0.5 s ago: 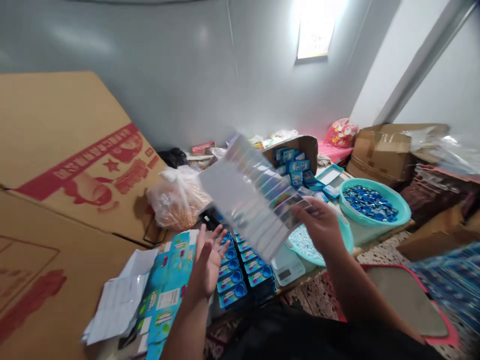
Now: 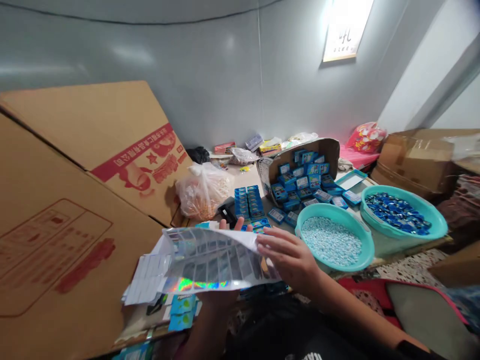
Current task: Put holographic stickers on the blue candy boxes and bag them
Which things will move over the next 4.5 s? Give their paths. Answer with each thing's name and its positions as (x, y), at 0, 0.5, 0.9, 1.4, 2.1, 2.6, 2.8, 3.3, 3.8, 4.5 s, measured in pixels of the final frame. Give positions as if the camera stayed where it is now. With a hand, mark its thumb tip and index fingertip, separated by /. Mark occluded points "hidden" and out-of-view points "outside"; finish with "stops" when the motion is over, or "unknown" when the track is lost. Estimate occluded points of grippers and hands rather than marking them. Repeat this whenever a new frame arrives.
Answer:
holographic sticker sheet: (217, 260) (217, 259) (261, 277) (324, 249) (310, 231) (309, 217) stops
small holographic sticker: hidden hidden hidden hidden (274, 233) (264, 225) (263, 225) (257, 224) (258, 225) (258, 216)
left hand: (198, 255)/(223, 224) (204, 258)/(228, 238) (215, 277)/(221, 236) (287, 257)/(288, 241) (273, 242)/(277, 240) (264, 237)/(265, 211) (262, 234)/(263, 211) (264, 226)/(260, 215) (260, 224)/(259, 222) (254, 214)/(254, 217)
right hand: (275, 257)/(257, 251) (257, 287)/(248, 250) (294, 265)/(278, 251) (293, 253)/(284, 257) (290, 216)/(284, 215) (265, 231)/(262, 223) (264, 227)/(261, 225) (260, 223)/(259, 224) (263, 221)/(265, 200) (262, 217)/(259, 213)

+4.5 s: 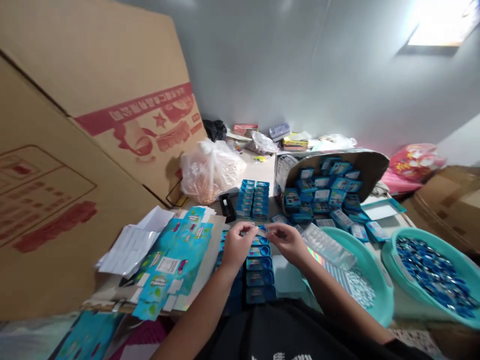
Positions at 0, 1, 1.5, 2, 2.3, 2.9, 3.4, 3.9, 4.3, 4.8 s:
holographic sticker sheet: (329, 256) (329, 256) (335, 252) (322, 264) (323, 269) stops
clear plastic bag: hidden hidden hidden (197, 256) (197, 256) (198, 254) (198, 244) (195, 248) (182, 229) (184, 257)
left hand: (257, 227)/(256, 230) (257, 228)/(255, 225) (243, 231)/(244, 229) (208, 251)/(196, 241) (205, 258)/(196, 244) (209, 251)/(209, 243) (205, 244)/(209, 238) (211, 238)/(212, 234) (168, 235)/(167, 222) (164, 252)/(164, 244)
right hand: (267, 236)/(264, 228) (266, 228)/(262, 231) (325, 236)/(327, 226) (324, 247)/(323, 243) (330, 250)/(331, 247) (329, 251)/(331, 249) (332, 258)/(332, 254) (336, 264)/(336, 260) (333, 260)/(335, 257) (335, 258)/(334, 258)

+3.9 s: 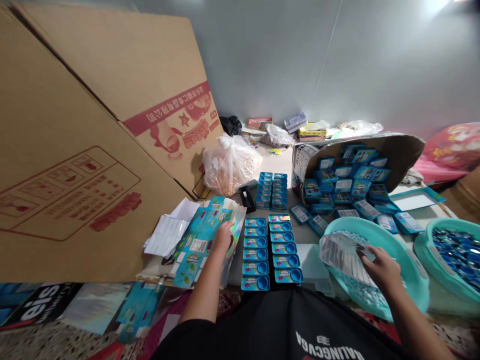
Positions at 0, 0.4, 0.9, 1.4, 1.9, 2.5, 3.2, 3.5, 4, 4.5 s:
holographic sticker sheet: (349, 257) (347, 256) (347, 253) (329, 211) (304, 215) (309, 211) (324, 229) (327, 217) (342, 245) (335, 246)
clear plastic bag: (221, 232) (212, 213) (212, 240) (221, 246) stops
left hand: (234, 224)/(235, 221) (201, 218)/(198, 208) (196, 235)/(195, 228) (280, 232)/(269, 203) (300, 227)/(293, 213) (291, 221)/(290, 223) (277, 200)/(281, 205) (294, 204)/(266, 183) (291, 226)/(303, 215) (303, 232)/(314, 219)
right hand: (359, 250)/(360, 247) (356, 246)/(358, 244) (358, 243)/(358, 244) (361, 212)/(358, 214) (307, 228)/(302, 207) (309, 236)/(307, 199) (327, 229)/(318, 204) (326, 229)/(309, 218) (343, 238)/(334, 232) (331, 238)/(325, 234)

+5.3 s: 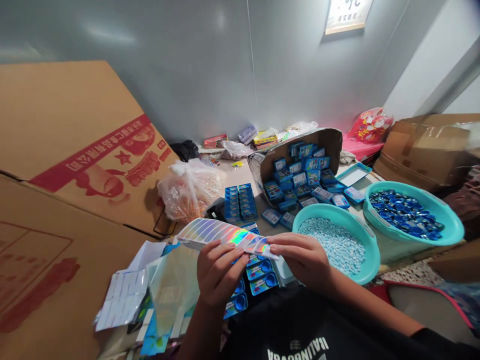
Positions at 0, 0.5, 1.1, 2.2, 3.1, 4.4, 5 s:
holographic sticker sheet: (227, 238) (228, 217) (294, 240) (268, 254) (184, 232) (166, 256) (166, 256)
small holographic sticker: hidden hidden hidden hidden (250, 277) (251, 229) (252, 235)
left hand: (243, 258)/(250, 260) (242, 243)/(239, 230) (259, 245)/(266, 246) (260, 244)/(268, 240) (157, 257)/(165, 258) (246, 230)/(248, 231) (248, 234)/(243, 233)
right hand: (282, 252)/(268, 252) (269, 256)/(257, 249) (265, 242)/(255, 237) (267, 249)/(258, 243) (255, 275)/(268, 272) (254, 225)/(262, 229) (257, 231)/(266, 231)

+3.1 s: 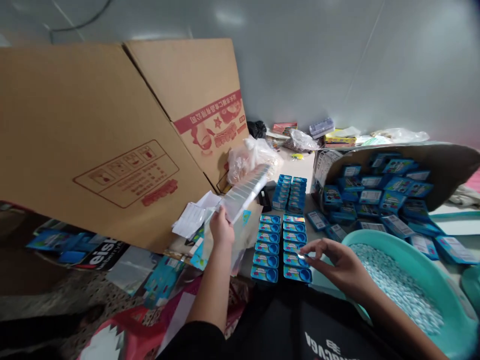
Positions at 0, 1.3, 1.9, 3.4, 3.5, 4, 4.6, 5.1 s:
holographic sticker sheet: (244, 195) (227, 206) (227, 206) (224, 192) (248, 182) (330, 195) (314, 218) (321, 252)
small holographic sticker: (301, 257) (300, 220) (299, 225) (294, 226) stops
left hand: (225, 203)/(227, 207) (294, 218)/(295, 220) (294, 222)/(289, 219) (218, 211)/(220, 212) (238, 216)/(239, 219) (300, 244)/(293, 210) (283, 224)/(288, 214) (284, 234)/(290, 222)
right hand: (307, 258)/(319, 263) (306, 217)/(312, 225) (306, 224)/(313, 229) (318, 222)/(319, 221) (315, 215)/(305, 212) (317, 210)/(308, 207) (324, 218)/(363, 183) (313, 234)/(304, 233)

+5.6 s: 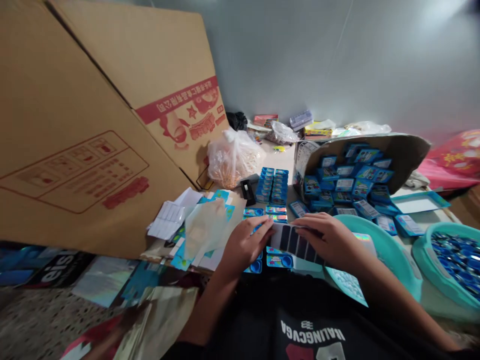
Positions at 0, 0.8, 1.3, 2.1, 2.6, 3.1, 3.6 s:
holographic sticker sheet: (304, 242) (293, 243) (290, 242) (345, 223) (385, 239) stops
small holographic sticker: hidden hidden hidden (262, 233) (271, 220) (281, 215) (286, 218)
left hand: (267, 235)/(273, 221) (264, 241)/(269, 234) (257, 236)/(261, 228) (265, 234)/(257, 226) (271, 211)/(273, 213) (274, 207)/(273, 209) (283, 217)/(282, 223)
right hand: (298, 229)/(289, 230) (291, 230)/(284, 232) (284, 229)/(276, 228) (353, 213)/(350, 210) (296, 235)/(292, 214) (292, 217)/(290, 217) (296, 213)/(301, 215)

